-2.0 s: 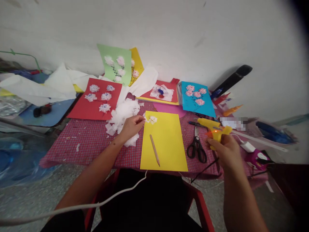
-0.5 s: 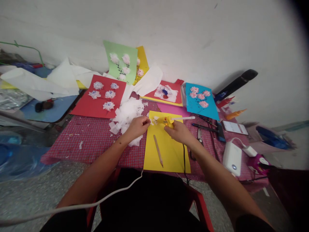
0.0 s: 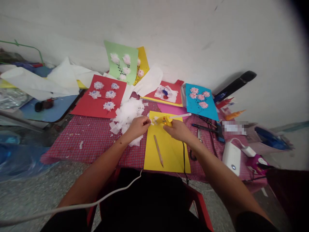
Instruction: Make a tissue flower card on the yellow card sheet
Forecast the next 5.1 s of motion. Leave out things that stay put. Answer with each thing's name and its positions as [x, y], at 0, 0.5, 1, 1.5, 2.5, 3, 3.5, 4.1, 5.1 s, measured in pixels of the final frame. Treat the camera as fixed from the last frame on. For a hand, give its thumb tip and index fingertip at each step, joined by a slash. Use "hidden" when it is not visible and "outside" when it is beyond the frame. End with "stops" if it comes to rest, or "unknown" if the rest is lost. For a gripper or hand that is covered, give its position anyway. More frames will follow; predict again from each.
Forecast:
yellow hot glue gun: [166, 120] [166, 120] [166, 120] [167, 120] [177, 119] [174, 123] [191, 125] [202, 128] [194, 130]
right hand: [165, 126]/[167, 129] [164, 126]/[168, 129] [164, 125]/[167, 128] [165, 125]/[166, 128] [171, 126]/[178, 136] [169, 129]/[175, 137] [190, 127]/[187, 133] [201, 130]/[199, 133] [169, 141]/[173, 142]

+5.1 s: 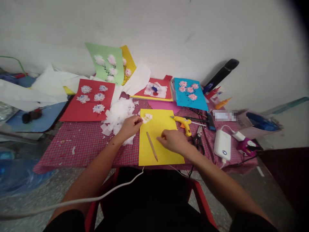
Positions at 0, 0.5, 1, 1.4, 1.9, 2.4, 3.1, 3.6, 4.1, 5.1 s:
wooden pencil: [152, 146] [152, 146] [160, 132] [155, 117] [154, 117] [151, 113] [153, 113] [152, 110] [151, 109] [149, 111]
left hand: [141, 123]/[142, 123] [141, 123]/[142, 123] [141, 123]/[143, 123] [141, 123]/[142, 124] [142, 123]/[142, 123] [144, 121]/[143, 119] [144, 123]/[145, 115] [143, 117]/[146, 115] [146, 118]/[148, 116] [142, 119]/[145, 117]
right hand: [160, 136]/[165, 137] [147, 143]/[152, 142] [160, 132]/[160, 134] [159, 118]/[159, 120] [156, 118]/[156, 117] [151, 110]/[150, 112] [151, 110]/[152, 114] [149, 109]/[150, 113] [150, 110]/[150, 114] [149, 113]/[148, 114]

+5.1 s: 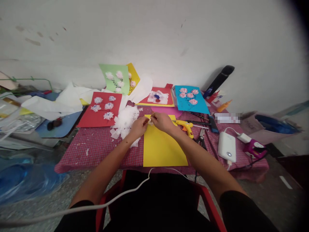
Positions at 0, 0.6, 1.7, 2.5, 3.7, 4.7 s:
wooden pencil: [152, 116] [152, 116] [153, 115] [158, 117] [166, 123] [162, 126]
left hand: [146, 124]/[149, 121] [149, 122]/[150, 124] [149, 121]/[149, 123] [149, 120]/[150, 122] [145, 123]/[148, 120] [138, 118]/[141, 118]
right hand: [152, 117]/[151, 119] [152, 117]/[151, 120] [154, 119]/[152, 121] [158, 119]/[155, 119] [166, 123]/[164, 123] [163, 127]/[161, 128]

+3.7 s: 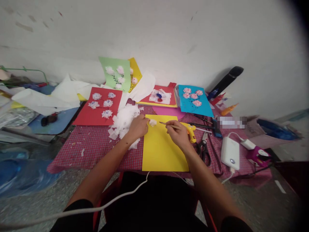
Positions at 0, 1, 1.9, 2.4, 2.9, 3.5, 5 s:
wooden pencil: [168, 125] [164, 129] [154, 134] [153, 136] [153, 136] [156, 131] [165, 123]
small white tissue piece: hidden hidden hidden hidden hidden [136, 136] [144, 113]
left hand: [145, 123]/[149, 121] [138, 119]/[141, 118] [135, 135]/[135, 136] [132, 138]/[132, 140] [133, 139]/[132, 140] [135, 135]/[135, 136] [144, 114]/[142, 116]
right hand: [169, 126]/[166, 125] [165, 130]/[162, 130] [151, 135]/[149, 135] [149, 137]/[148, 138] [150, 138]/[148, 138] [153, 133]/[151, 133] [166, 124]/[162, 121]

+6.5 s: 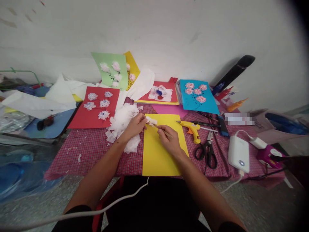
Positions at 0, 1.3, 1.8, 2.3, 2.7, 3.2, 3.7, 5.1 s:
yellow hot glue gun: [193, 128] [193, 128] [192, 127] [201, 120] [183, 96] [156, 110] [155, 111] [157, 113]
wooden pencil: [157, 127] [161, 139] [159, 147] stops
small white tissue piece: [149, 120] [144, 115] [148, 120] hidden hidden hidden hidden hidden
left hand: [148, 120]/[146, 121] [144, 116]/[143, 117] [148, 119]/[146, 120] [151, 127]/[152, 128] [151, 133]/[154, 132] [153, 134]/[155, 132] stops
right hand: [160, 130]/[157, 128] [165, 143]/[159, 137] [191, 132]/[196, 136] [196, 130]/[198, 128] [178, 107]/[184, 108] [159, 116]/[160, 114] [158, 118]/[160, 117] [161, 118]/[163, 118]

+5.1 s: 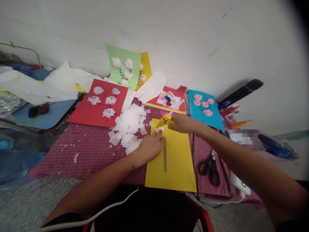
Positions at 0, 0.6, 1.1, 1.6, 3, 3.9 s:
yellow hot glue gun: [167, 120] [165, 120] [167, 120] [170, 118] [195, 136] [197, 144]
wooden pencil: [165, 157] [165, 157] [165, 157] [165, 157] [165, 157] [167, 150]
left hand: [160, 142]/[161, 141] [160, 142]/[162, 141] [160, 142]/[161, 141] [160, 142]/[161, 141] [157, 127]/[154, 125] [158, 128]/[155, 126]
right hand: [170, 126]/[171, 126] [168, 127]/[170, 127] [171, 126]/[173, 126] [172, 127]/[173, 125] [194, 137]/[191, 142] [166, 153]/[170, 152]

